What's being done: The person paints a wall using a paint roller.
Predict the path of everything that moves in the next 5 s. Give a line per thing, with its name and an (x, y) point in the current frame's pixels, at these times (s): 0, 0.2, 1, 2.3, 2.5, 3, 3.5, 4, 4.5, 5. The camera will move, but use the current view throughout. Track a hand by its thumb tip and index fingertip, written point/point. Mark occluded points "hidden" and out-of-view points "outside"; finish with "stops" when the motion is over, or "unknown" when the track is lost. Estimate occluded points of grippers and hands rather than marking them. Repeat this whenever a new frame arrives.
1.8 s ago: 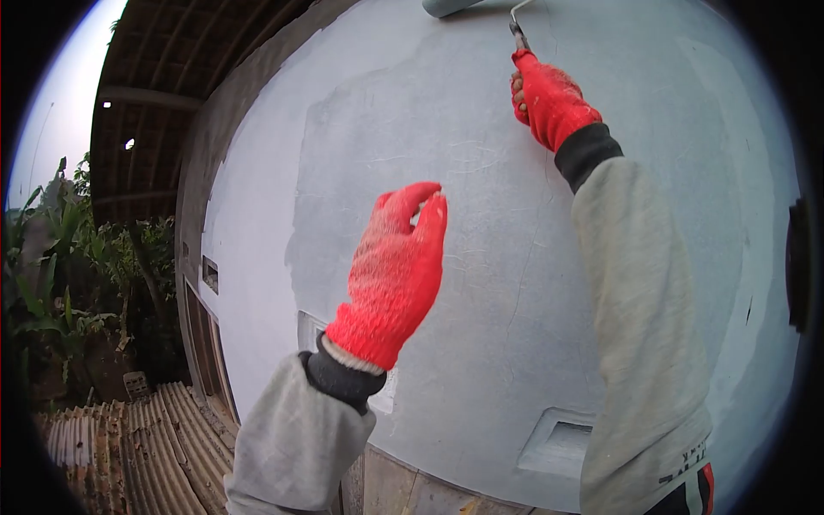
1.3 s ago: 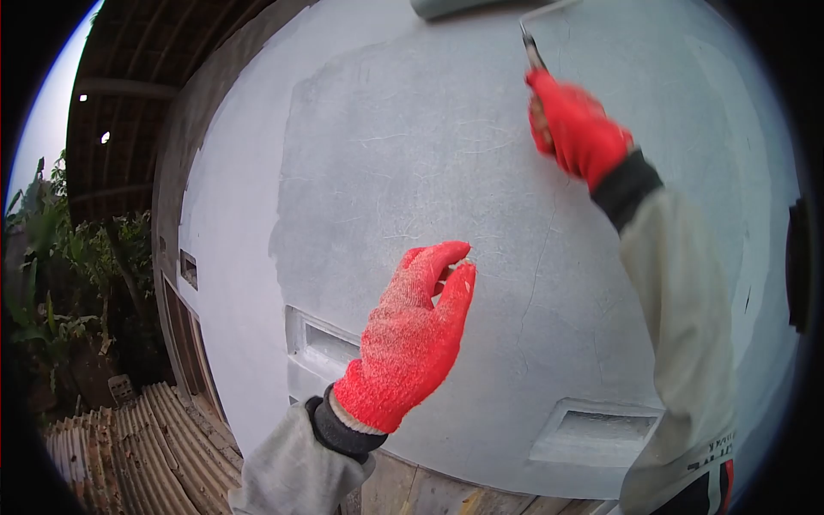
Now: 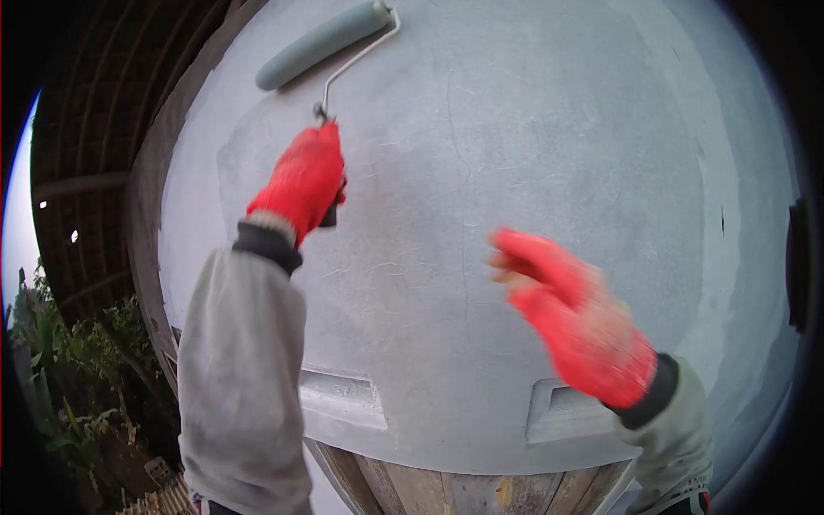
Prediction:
blue paint roller with black handle: (327, 55) (333, 73) (294, 52) (247, 125) (242, 122) (289, 311) (278, 259) (294, 266) (336, 291) (381, 395)
left hand: (336, 129)/(339, 152) (327, 160)/(330, 186) (293, 99)/(294, 123) (234, 184)/(243, 208) (231, 170)/(238, 194) (301, 406)/(310, 421) (289, 356)/(298, 374) (310, 372)/(320, 384) (344, 405)/(337, 402) (391, 479)/(384, 482)
right hand: (518, 287)/(503, 245) (692, 281)/(673, 254) (754, 279)/(749, 265) (752, 291)/(748, 278) (753, 287)/(749, 276) (754, 293)/(752, 280) (750, 289)/(741, 282) (743, 292)/(742, 280) (754, 291)/(751, 278) (739, 281)/(737, 268)

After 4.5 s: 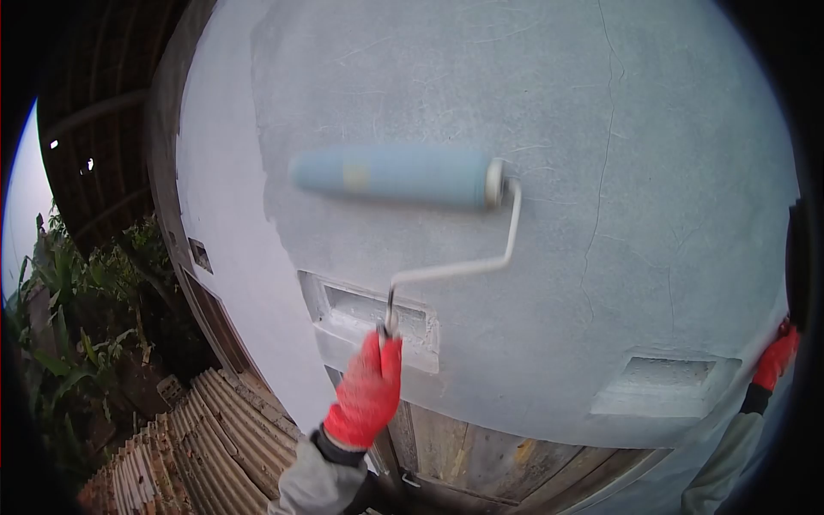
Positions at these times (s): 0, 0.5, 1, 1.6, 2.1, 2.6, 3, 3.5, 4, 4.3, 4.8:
blue paint roller with black handle: (404, 192) (436, 331) (513, 262) outside (480, 13) (376, 95) outside outside outside outside outside
left hand: (398, 347)/(387, 341) (434, 438)/(425, 439) (512, 405)/(500, 405) (486, 109)/(493, 150) (553, 207)/(548, 228) (491, 311)/(462, 285) (383, 76)/(385, 87) outside (260, 37)/(287, 62) (277, 29)/(301, 58) (246, 51)/(269, 74)

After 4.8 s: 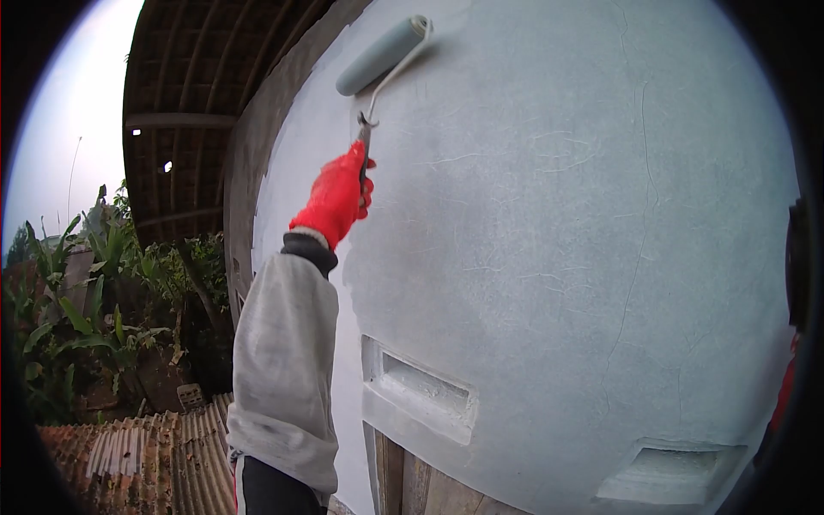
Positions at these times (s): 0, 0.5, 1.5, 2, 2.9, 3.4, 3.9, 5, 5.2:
blue paint roller with black handle: (382, 66) (393, 90) (373, 68) (517, 29) outside outside outside outside outside
left hand: (358, 145)/(374, 168) (361, 182)/(374, 209) (343, 149)/(362, 172) (511, 190)/(514, 200) (693, 153)/(666, 120) (723, 186)/(727, 131) (709, 118)/(683, 116) (587, 461)/(610, 404) (585, 465)/(610, 406)

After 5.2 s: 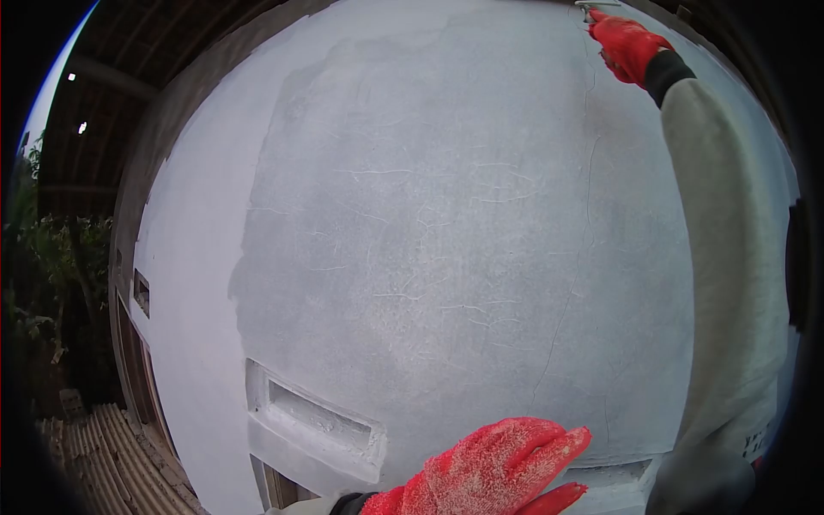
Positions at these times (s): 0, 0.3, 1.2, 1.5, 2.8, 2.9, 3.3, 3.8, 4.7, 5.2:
blue paint roller with black handle: (582, 4) outside (519, 4) outside (452, 25) (445, 15) (434, 23) (423, 22) (319, 69) (367, 18)
left hand: (560, 492)/(585, 434) outside/(559, 473) outside/(526, 488) outside/(516, 487) outside/(456, 514) outside/(479, 511) outside/(453, 510) outside/(471, 504) (423, 164)/(421, 184) (376, 77)/(378, 100)
right hand: (591, 31)/(590, 40) (624, 57)/(623, 63) (550, 35)/(537, 30) (532, 19)/(536, 35) (564, 93)/(549, 64) (522, 61)/(510, 46) (548, 85)/(533, 58) (522, 84)/(506, 58) (404, 233)/(422, 186) (496, 400)/(489, 309)

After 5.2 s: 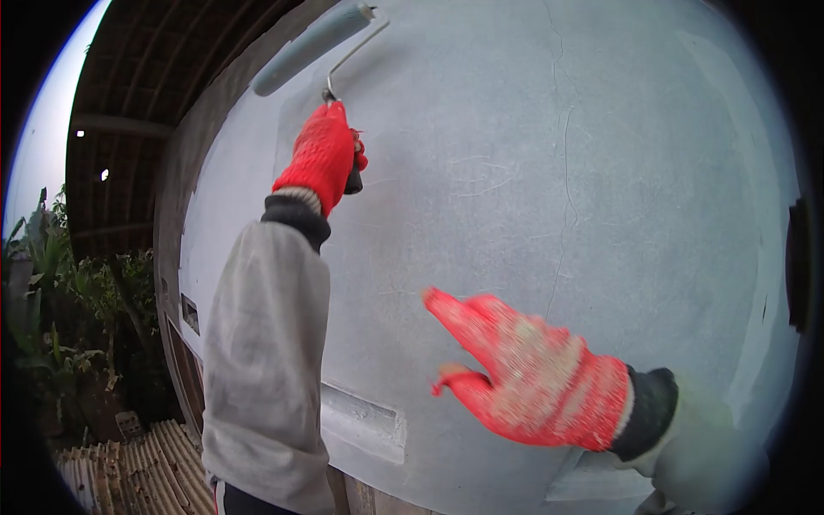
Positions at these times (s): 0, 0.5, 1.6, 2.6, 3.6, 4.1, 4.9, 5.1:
blue paint roller with black handle: (315, 55) (332, 59) (305, 86) (292, 99) (293, 115) (535, 27) hidden hidden
left hand: (339, 106)/(347, 124) (343, 96)/(342, 112) (311, 119)/(314, 133) (290, 138)/(293, 148) (293, 200)/(304, 207) (550, 117)/(554, 146) (676, 106)/(644, 90) (692, 216)/(666, 193)
right hand: (449, 382)/(440, 302) (573, 441)/(558, 383) (614, 460)/(600, 424) (598, 474)/(581, 444) (557, 467)/(534, 442) (526, 222)/(570, 166) (662, 30)/(668, 28) (691, 52)/(692, 47)

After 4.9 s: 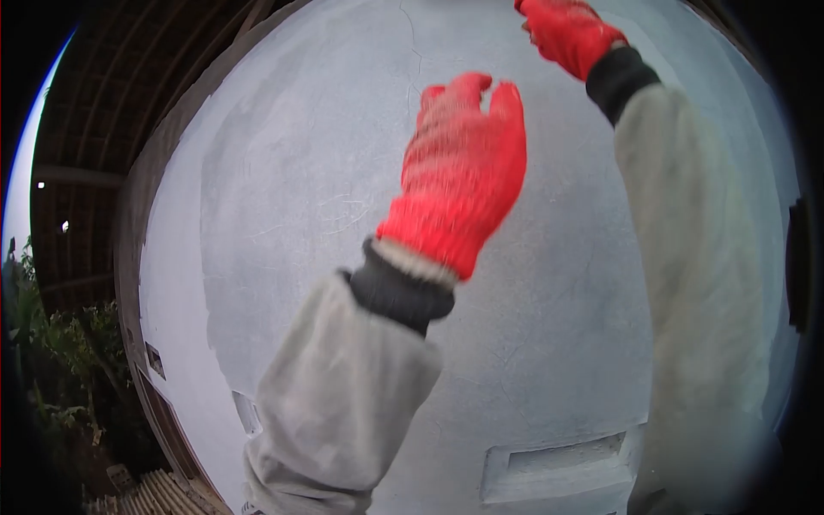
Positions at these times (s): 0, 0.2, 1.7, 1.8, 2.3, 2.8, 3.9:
left hand: (499, 98)/(474, 92) (514, 215)/(493, 196) (525, 436)/(527, 401) (515, 441)/(516, 403) (497, 459)/(497, 425) (404, 494)/(394, 465) outside/(371, 489)
right hand: (519, 18)/(527, 12) (562, 30)/(564, 24) (555, 1)/outside (556, 2)/outside outside (482, 25)/(478, 13) (495, 51)/(471, 43)

